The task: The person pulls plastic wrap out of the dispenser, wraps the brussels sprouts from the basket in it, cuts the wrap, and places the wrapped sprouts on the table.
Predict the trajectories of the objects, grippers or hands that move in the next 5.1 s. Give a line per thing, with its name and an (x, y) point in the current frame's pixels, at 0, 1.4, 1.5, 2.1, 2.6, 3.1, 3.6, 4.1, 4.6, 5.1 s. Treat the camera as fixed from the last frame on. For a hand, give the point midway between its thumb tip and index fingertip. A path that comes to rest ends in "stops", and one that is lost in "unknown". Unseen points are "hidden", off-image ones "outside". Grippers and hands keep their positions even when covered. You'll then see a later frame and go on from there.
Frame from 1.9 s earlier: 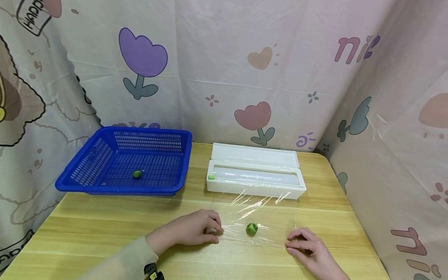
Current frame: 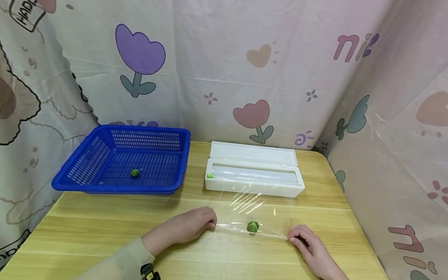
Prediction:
brussels sprout: (253, 227) (253, 222) (253, 223) (253, 221) (253, 226) (253, 226) (253, 222) (252, 218) stops
left hand: (209, 229) (210, 221) (210, 222) (212, 218) (211, 221) (217, 228) (215, 226) (214, 218) (213, 214) (212, 214)
right hand: (287, 242) (286, 228) (286, 228) (285, 226) (285, 226) (284, 225) (287, 226) (288, 221) (284, 218) (284, 217)

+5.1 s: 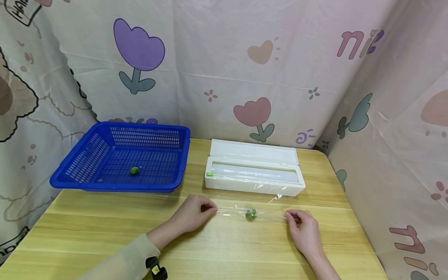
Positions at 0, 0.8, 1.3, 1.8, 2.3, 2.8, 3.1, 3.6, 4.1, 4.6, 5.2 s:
left hand: (212, 213) (210, 210) (220, 209) (236, 213) (246, 218) (247, 217) (247, 217) (247, 216) (247, 214) (246, 211) (246, 209)
right hand: (284, 216) (288, 213) (277, 213) (261, 216) (252, 218) (248, 218) (247, 218) (247, 216) (247, 213) (247, 213) (247, 209)

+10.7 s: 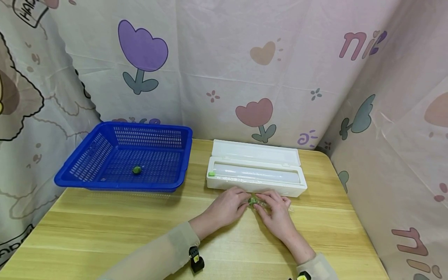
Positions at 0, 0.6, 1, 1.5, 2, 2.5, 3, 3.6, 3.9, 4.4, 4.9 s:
sheet of clear plastic wrap: (253, 198) (253, 198) (251, 199) (247, 200) (245, 201) (245, 201) (244, 201) (244, 201) (244, 201) (243, 201) (239, 201)
left hand: (246, 202) (245, 202) (243, 201) (235, 188) (221, 177) (210, 171) stops

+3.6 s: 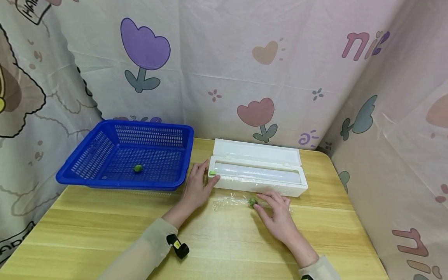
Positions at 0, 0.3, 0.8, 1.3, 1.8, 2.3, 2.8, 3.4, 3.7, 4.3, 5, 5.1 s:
sheet of clear plastic wrap: (247, 200) (247, 200) (245, 200) (224, 201) stops
right hand: (252, 203) (251, 203) (250, 202) (249, 200) (249, 197) (247, 195) (245, 196) (237, 192) (229, 189) (211, 187) stops

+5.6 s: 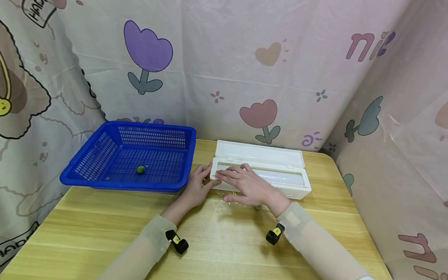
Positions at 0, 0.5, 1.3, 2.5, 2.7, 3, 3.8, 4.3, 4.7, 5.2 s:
right hand: (215, 188) (211, 189) (213, 188) (228, 190) (231, 190) (239, 190) (254, 193) (258, 193) (261, 193) (269, 195)

